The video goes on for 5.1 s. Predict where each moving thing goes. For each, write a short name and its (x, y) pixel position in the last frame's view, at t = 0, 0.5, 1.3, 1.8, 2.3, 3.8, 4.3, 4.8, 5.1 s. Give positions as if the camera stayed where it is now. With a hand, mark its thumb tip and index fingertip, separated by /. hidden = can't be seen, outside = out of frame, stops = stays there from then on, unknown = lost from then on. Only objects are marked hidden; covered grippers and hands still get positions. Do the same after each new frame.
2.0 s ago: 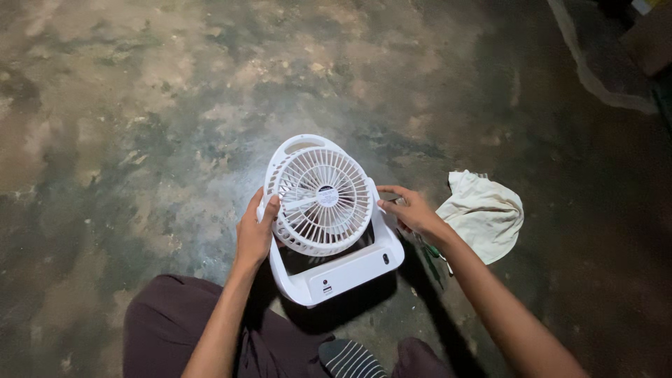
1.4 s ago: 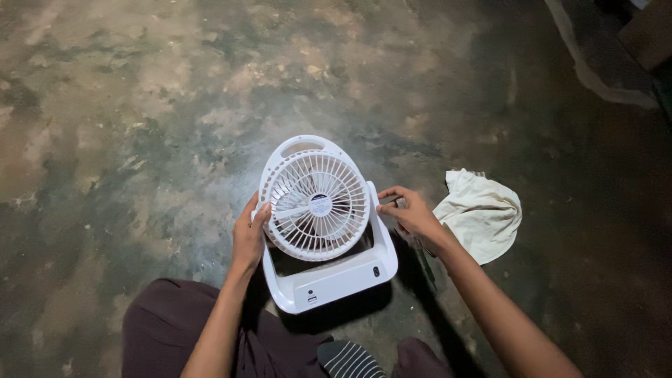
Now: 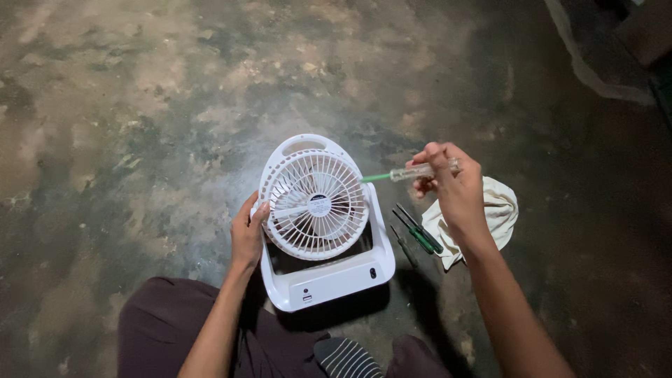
white portable fan: (320, 224) (326, 228) (332, 232) stops
clear-handled green tester screwdriver: (410, 172) (416, 159) (416, 165) (414, 168) (412, 171) (400, 162) (402, 153) stops
left hand: (265, 206)/(264, 191) (270, 209)/(268, 190) (277, 218)/(273, 190) (277, 217)/(273, 189) (278, 217)/(274, 189) (289, 221)/(274, 190) stops
right hand: (434, 145)/(418, 161) (428, 152)/(436, 136) (428, 165)/(441, 152) (425, 170)/(438, 158) (423, 176)/(434, 163) (422, 164)/(435, 145) (436, 160)/(441, 139) (427, 162)/(443, 157) (438, 164)/(439, 141)

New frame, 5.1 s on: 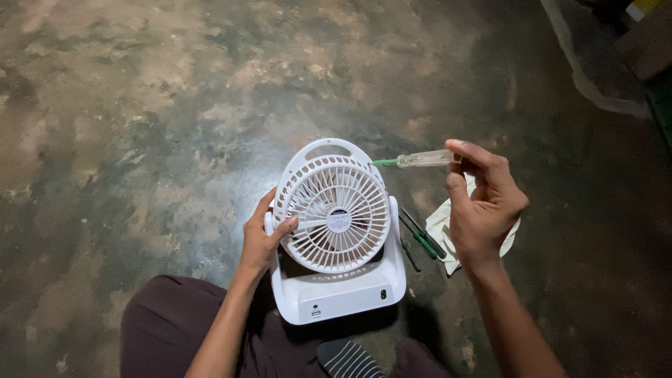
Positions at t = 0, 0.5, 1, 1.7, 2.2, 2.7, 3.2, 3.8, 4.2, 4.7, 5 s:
white portable fan: (336, 232) (337, 233) (336, 232) (336, 232) (337, 232) (336, 234) (330, 230) (316, 234) (310, 233) (308, 255) (308, 255)
clear-handled green tester screwdriver: (416, 160) (416, 161) (416, 158) (415, 159) (417, 163) (463, 159) (407, 192) (379, 195) (354, 240) stops
left hand: (296, 221)/(280, 190) (295, 221)/(280, 190) (295, 222)/(280, 189) (295, 220)/(279, 188) (295, 221)/(280, 189) (294, 220)/(280, 190) (286, 214)/(274, 194) (269, 213)/(252, 217) (265, 214)/(250, 221) (182, 239)/(176, 229) outside
right hand: (451, 169)/(454, 146) (441, 165)/(457, 148) (447, 163)/(450, 156) (441, 171)/(437, 154) (448, 168)/(449, 148) (519, 136)/(537, 142) (426, 195)/(432, 203) (391, 215)/(394, 207) (374, 196)/(372, 192) (254, 245)/(250, 230) outside/(53, 372)

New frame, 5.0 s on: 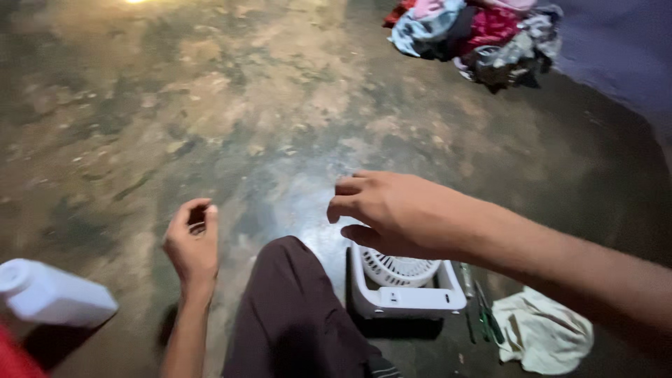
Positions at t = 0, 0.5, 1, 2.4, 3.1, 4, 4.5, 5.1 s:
white plastic bottle: (61, 296) (61, 296) (61, 287) (193, 226) (181, 229) (142, 250) stops
white bottle cap: (13, 276) (13, 276) (24, 271) (226, 216) (174, 205) (156, 213) stops
tiny dark screw: hidden hidden hidden (279, 232) (265, 231) hidden hidden hidden
left hand: (213, 207)/(207, 203) (83, 290)/(42, 295) (87, 281)/(8, 296) (195, 237)/(203, 205) (209, 231)/(175, 213) (153, 252)/(149, 252) outside (4, 362)/outside
right hand: (344, 239)/(336, 222) (195, 235)/(192, 225) (179, 251)/(170, 248) (313, 214)/(271, 205) (318, 205)/(253, 198) (257, 197)/(184, 204) (233, 204)/(185, 212) (250, 206)/(214, 212)

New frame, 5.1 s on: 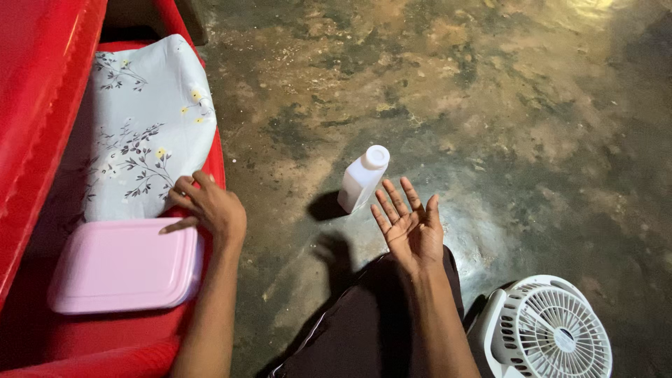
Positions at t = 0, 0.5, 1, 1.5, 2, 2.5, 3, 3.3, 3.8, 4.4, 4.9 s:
white plastic bottle: (361, 183) (361, 183) (361, 183) (361, 183) (381, 175) (604, 230) outside outside outside outside outside
white bottle cap: (377, 156) (377, 156) (377, 156) (377, 156) (391, 158) (609, 220) outside outside outside outside outside
pink lidded plastic box: (126, 266) (136, 252) (137, 244) (146, 248) (146, 248) (146, 248) hidden hidden hidden hidden hidden
left hand: (223, 193)/(205, 181) (198, 173)/(193, 167) (169, 216)/(163, 213) (375, 190)/(319, 149) (383, 185)/(361, 162) (539, 239)/(538, 193) outside outside outside outside outside
right hand: (438, 194)/(402, 180) (434, 203)/(400, 189) (446, 208)/(414, 194) (469, 224)/(440, 208) (521, 204)/(489, 192) (664, 239)/(651, 242) outside outside outside outside outside

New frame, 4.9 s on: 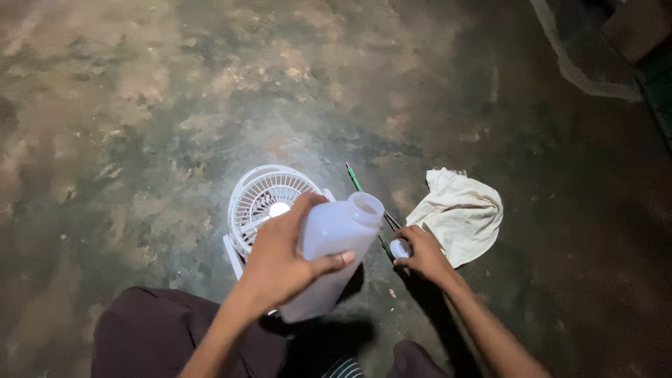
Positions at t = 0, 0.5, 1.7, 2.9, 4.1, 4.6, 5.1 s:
white plastic bottle: (328, 255) (332, 237) (323, 247) (331, 244) (330, 229) (323, 198) (277, 201)
left hand: (351, 259)/(327, 208) (349, 256)/(311, 229) (344, 264)/(294, 246) (351, 265)/(307, 243) (296, 203)/(298, 193) (351, 218)/(285, 183) (269, 202)/(200, 189)
right hand: (397, 264)/(399, 237) (367, 265)/(350, 207) (341, 278)/(318, 224) (353, 279)/(337, 224) (338, 257)/(351, 201) (381, 209)/(356, 208) (375, 221)/(360, 219)

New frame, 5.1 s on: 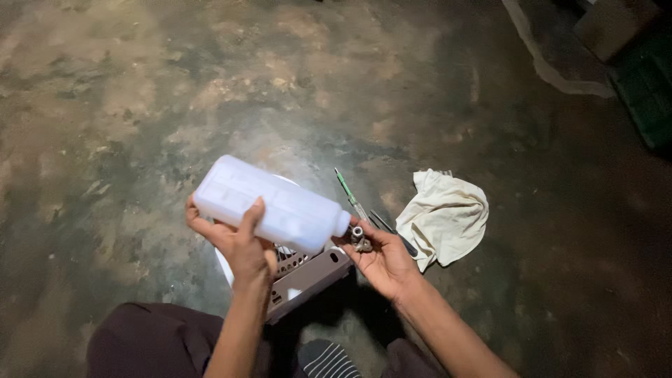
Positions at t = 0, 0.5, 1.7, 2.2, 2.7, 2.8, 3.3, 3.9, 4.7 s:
white plastic bottle: (270, 205) (270, 220) (258, 224) (262, 212) (283, 193) (279, 197) (290, 189) (291, 188) (251, 199)
bunch of small metal parts: (359, 238) (351, 240) (362, 251) (361, 253) (354, 252) (354, 255) hidden hidden hidden
left hand: (262, 205)/(194, 195) (242, 214)/(218, 206) (236, 211)/(263, 190) (228, 195)/(241, 193) (272, 168)/(215, 161) (267, 170)/(213, 162) (283, 161)/(226, 141) (297, 167)/(222, 151) (202, 168)/(231, 166)
right hand: (367, 222)/(352, 221) (364, 217)/(340, 223) (351, 223)/(331, 221) (349, 232)/(320, 222) (345, 232)/(328, 217) (346, 237)/(332, 228) (331, 250)/(326, 250) (329, 243)/(329, 251) (330, 248)/(316, 224)

